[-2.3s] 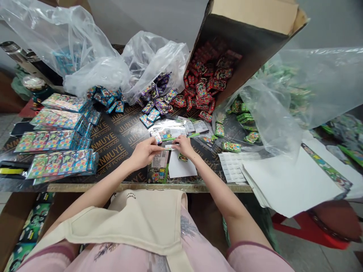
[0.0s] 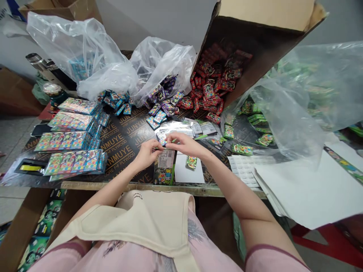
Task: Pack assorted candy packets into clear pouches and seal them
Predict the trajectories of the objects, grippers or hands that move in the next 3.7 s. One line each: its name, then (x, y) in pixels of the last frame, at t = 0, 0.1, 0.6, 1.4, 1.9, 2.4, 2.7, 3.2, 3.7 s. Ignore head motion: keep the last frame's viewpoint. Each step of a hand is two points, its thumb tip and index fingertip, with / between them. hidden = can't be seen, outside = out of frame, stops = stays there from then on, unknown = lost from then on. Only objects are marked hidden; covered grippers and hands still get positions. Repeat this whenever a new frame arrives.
clear pouch of candy packets: (165, 166) (164, 166) (164, 167) (146, 161) (156, 160) (151, 166) (149, 166) (151, 166) (131, 136)
green printed display box: (312, 185) (312, 185) (312, 185) (312, 185) (312, 185) (312, 185) (312, 185) (312, 185) (346, 188)
left hand: (161, 150)/(163, 151) (161, 150)/(162, 151) (167, 151)/(162, 153) (151, 177)/(164, 163) (155, 149)/(156, 144) (152, 152)/(153, 151) (154, 154)/(152, 152) (156, 159)/(154, 155) (148, 143)/(142, 132)
right hand: (167, 144)/(170, 146) (164, 148)/(168, 148) (163, 150)/(167, 147) (180, 150)/(180, 153) (184, 145)/(183, 147) (150, 150)/(157, 148) (150, 150)/(157, 149) (153, 145)/(156, 140) (313, 190)/(362, 211)

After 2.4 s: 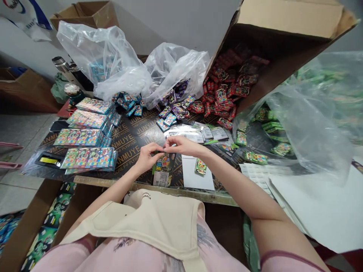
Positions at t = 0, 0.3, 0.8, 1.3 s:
clear pouch of candy packets: (162, 168) (160, 167) (161, 167) (141, 137)
green printed display box: (324, 208) (324, 208) (324, 208) outside
left hand: (164, 153)/(165, 152) (166, 156)/(164, 154) (167, 161)/(164, 157) (157, 145)/(152, 133)
right hand: (163, 151)/(169, 150) (162, 152)/(168, 151) (164, 147)/(167, 142) (338, 208)/outside

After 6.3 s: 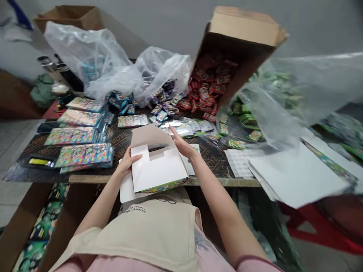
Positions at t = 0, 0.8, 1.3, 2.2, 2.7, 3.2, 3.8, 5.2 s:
green printed display box: (158, 166) (156, 170) (159, 171) (153, 149) (149, 142) stops
stack of filled candy pouches: (85, 156) (85, 156) (85, 156) (85, 156) (85, 156) (86, 158) (96, 158) (104, 155)
left hand: (142, 156)/(136, 146) (145, 158)/(139, 146) (144, 157)/(135, 146) (156, 169)/(157, 159) (48, 156)/(55, 162) (66, 156)/(72, 167) (82, 154)/(84, 159) (109, 168)/(92, 145)
right hand: (171, 140)/(167, 127) (162, 156)/(158, 145) (161, 158)/(158, 142) (163, 168)/(161, 156) (119, 150)/(114, 156) (104, 149)/(106, 158) (111, 149)/(112, 152) (125, 164)/(105, 141)

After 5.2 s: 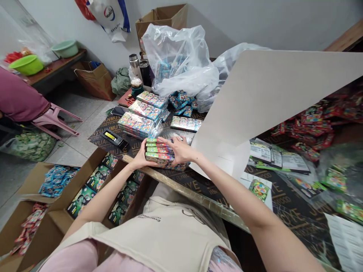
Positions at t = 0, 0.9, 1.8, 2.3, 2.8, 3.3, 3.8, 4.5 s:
stack of filled candy pouches: (161, 152) (173, 143) (212, 168) stops
stack of filled candy pouches: (137, 125) (137, 125) (137, 125) (142, 126) (153, 134) (155, 140) (162, 142) (161, 134)
left hand: (157, 164)/(147, 136) (163, 164)/(150, 122) (171, 152)/(174, 149) (130, 112)/(128, 121) (146, 126)/(143, 133) (145, 146)/(138, 131) (155, 160)/(144, 131) (156, 146)/(144, 115)
right hand: (171, 166)/(160, 137) (182, 164)/(187, 127) (205, 180)/(202, 152) (161, 126)/(157, 137) (162, 129)/(163, 135) (164, 149)/(168, 123) (166, 156)/(158, 129) (163, 146)/(159, 119)

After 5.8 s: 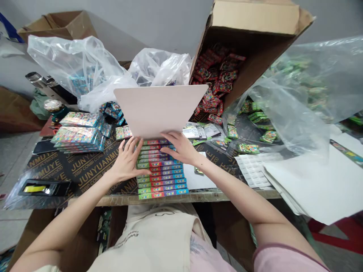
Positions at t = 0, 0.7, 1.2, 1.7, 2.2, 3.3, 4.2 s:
green printed display box: (161, 161) (161, 161) (156, 160) (161, 178) (159, 165) (158, 162) (144, 184)
stack of filled candy pouches: (162, 184) (162, 184) (157, 177) hidden hidden hidden hidden
left hand: (149, 170)/(145, 140) (127, 156)/(129, 147) (119, 156)/(126, 144) (154, 210)/(154, 176) (146, 186)/(145, 169) (144, 172)/(137, 156) (60, 191)/(53, 194)
right hand: (158, 153)/(155, 135) (176, 149)/(181, 134) (185, 156)/(187, 142) (191, 195)/(188, 191) (182, 181)/(187, 184) (180, 173)/(183, 157) (42, 196)/(47, 194)

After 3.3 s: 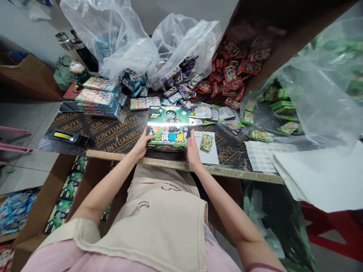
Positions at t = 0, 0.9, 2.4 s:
green printed display box: (168, 128) (153, 144) (157, 148)
left hand: (154, 135)/(149, 122) (80, 143)/(75, 144) (159, 169)/(161, 156)
right hand: (188, 139)/(193, 128) (67, 142)/(71, 141) (161, 211)/(158, 210)

